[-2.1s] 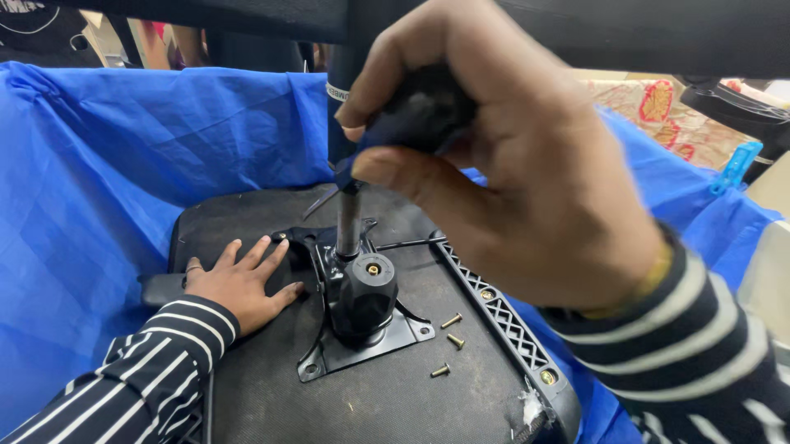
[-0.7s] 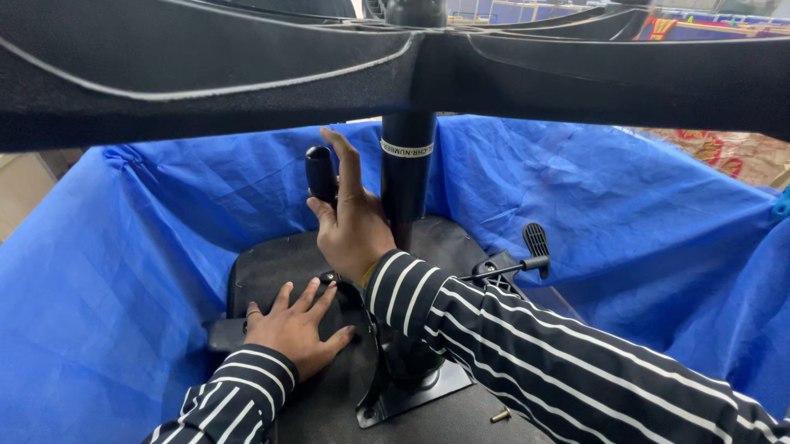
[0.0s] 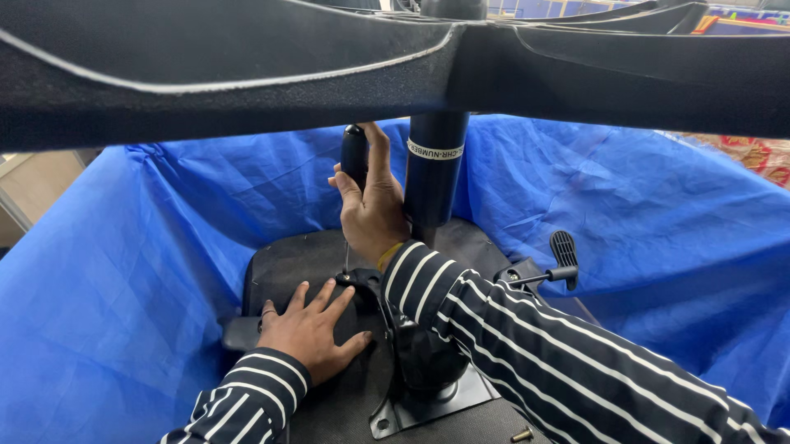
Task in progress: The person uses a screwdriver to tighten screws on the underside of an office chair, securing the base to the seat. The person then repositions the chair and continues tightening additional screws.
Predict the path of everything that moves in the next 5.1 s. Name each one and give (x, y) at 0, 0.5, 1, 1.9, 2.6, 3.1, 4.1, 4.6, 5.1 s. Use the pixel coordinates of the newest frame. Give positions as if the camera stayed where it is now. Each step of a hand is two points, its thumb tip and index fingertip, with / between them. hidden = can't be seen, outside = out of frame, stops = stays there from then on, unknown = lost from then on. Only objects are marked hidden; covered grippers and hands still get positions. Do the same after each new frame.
black-handled screwdriver: (352, 185) (348, 189) (348, 187) (349, 188) (345, 181) (336, 183) (344, 176) (338, 178) (345, 176)
right hand: (340, 172)/(360, 115) (333, 179)/(348, 122) (334, 175)/(350, 121) (334, 176)/(350, 119) (319, 160)/(344, 114) (302, 160)/(325, 115) (313, 134)/(337, 123) (308, 144)/(326, 126) (322, 132)/(331, 132)

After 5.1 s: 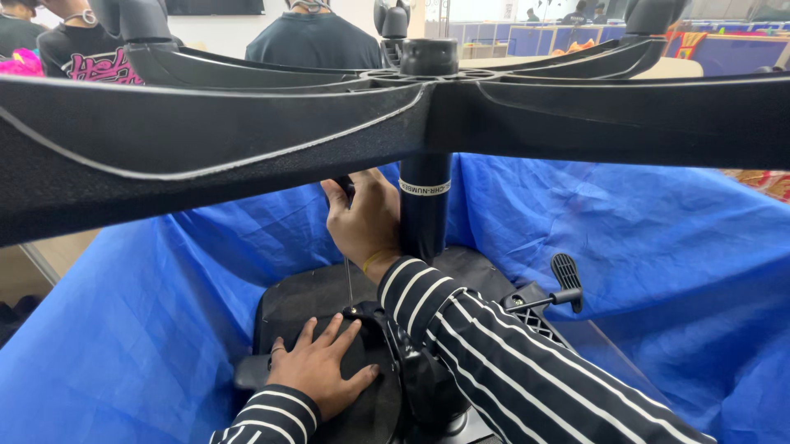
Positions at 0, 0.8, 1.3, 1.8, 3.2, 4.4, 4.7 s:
right hand: (321, 177)/(330, 176) (314, 185)/(322, 160) (321, 182)/(330, 152) (314, 180)/(331, 158) (319, 178)/(334, 152) (323, 183)/(333, 169) (320, 183)/(333, 164)

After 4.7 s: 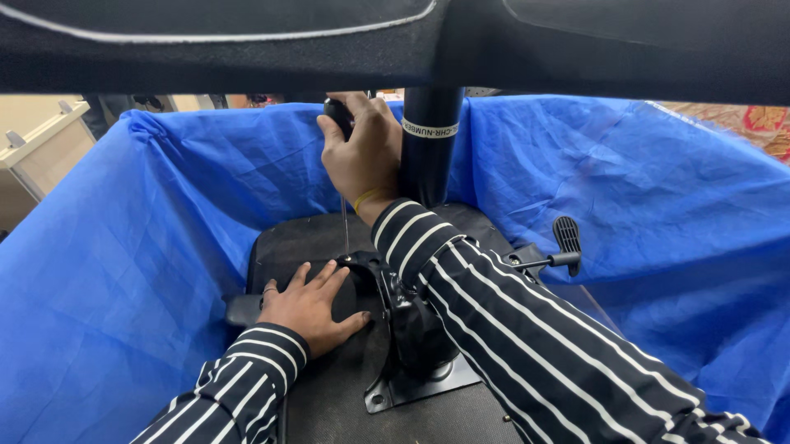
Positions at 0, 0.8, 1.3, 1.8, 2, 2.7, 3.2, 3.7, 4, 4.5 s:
black-handled screwdriver: (341, 154) (336, 155) (338, 158) (336, 157) (330, 155) (384, 256) (406, 255) (403, 262) stops
black office chair: (415, 308) (415, 308) (415, 308) (415, 308) (415, 308) (406, 325) (406, 312) (408, 316) stops
left hand: (365, 318)/(341, 268) (365, 317)/(342, 270) (366, 318)/(342, 271) (364, 319)/(340, 271) (363, 320)/(341, 271) (341, 255)/(334, 239) (346, 251)/(336, 249) (353, 255)/(339, 246) (348, 256)/(340, 249) (345, 261)/(335, 260)
right hand: (318, 116)/(334, 96) (318, 108)/(322, 82) (293, 119)/(326, 96) (313, 120)/(323, 94) (308, 125)/(316, 96) (356, 264)/(347, 237) (381, 271)/(362, 236) (387, 278)/(362, 245) stops

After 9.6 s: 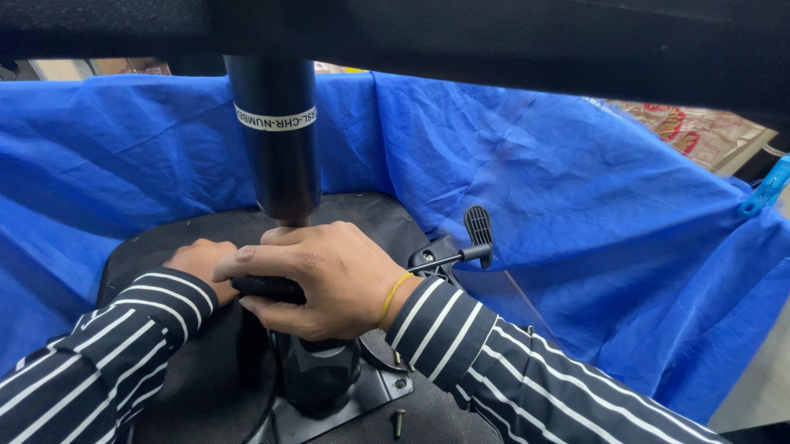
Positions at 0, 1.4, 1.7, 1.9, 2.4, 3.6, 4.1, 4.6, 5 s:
left hand: (250, 273)/(232, 284) (250, 270)/(231, 277) (251, 274)/(230, 271) (255, 271)/(233, 262) (253, 276)/(230, 269) (253, 268)/(229, 255) (247, 270)/(229, 277) (255, 274)/(230, 261) (255, 269)/(228, 258)

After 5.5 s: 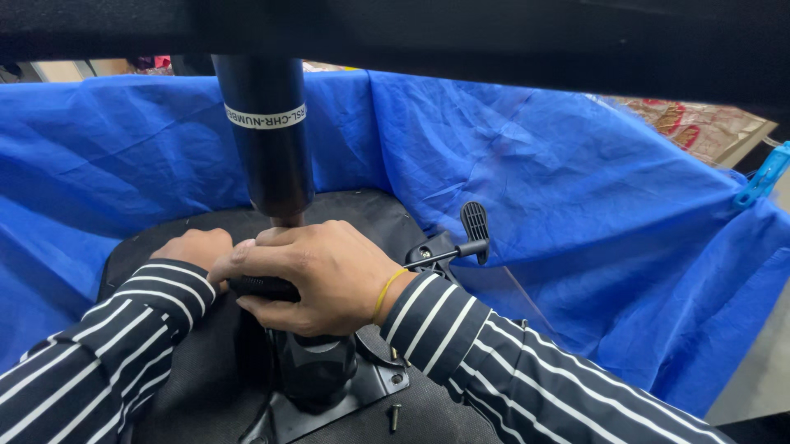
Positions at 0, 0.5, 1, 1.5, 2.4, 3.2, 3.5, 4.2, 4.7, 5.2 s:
black-handled screwdriver: (272, 289) (264, 286) (266, 286) (270, 283) (272, 283) (272, 284) (273, 282) (275, 289) (485, 304) (486, 335)
black office chair: (312, 339) (309, 338) (309, 338) (312, 335) (314, 336) (315, 335) (315, 333) (311, 339) (309, 311) (309, 311)
left hand: (253, 269)/(230, 257) (250, 271)/(229, 258) (249, 269)/(227, 260) (237, 271)/(218, 268) (241, 267)/(226, 272) (234, 263)/(217, 268) (241, 256)/(221, 260) (212, 222)/(207, 243) (163, 344)/(198, 346) (311, 408)/(321, 402)
right hand: (245, 309)/(204, 271) (237, 305)/(201, 270) (244, 305)/(208, 270) (244, 302)/(214, 266) (247, 303)/(214, 266) (248, 303)/(215, 267) (248, 304)/(214, 269) (252, 317)/(207, 285) (421, 242)/(404, 242) (439, 302)/(436, 295)

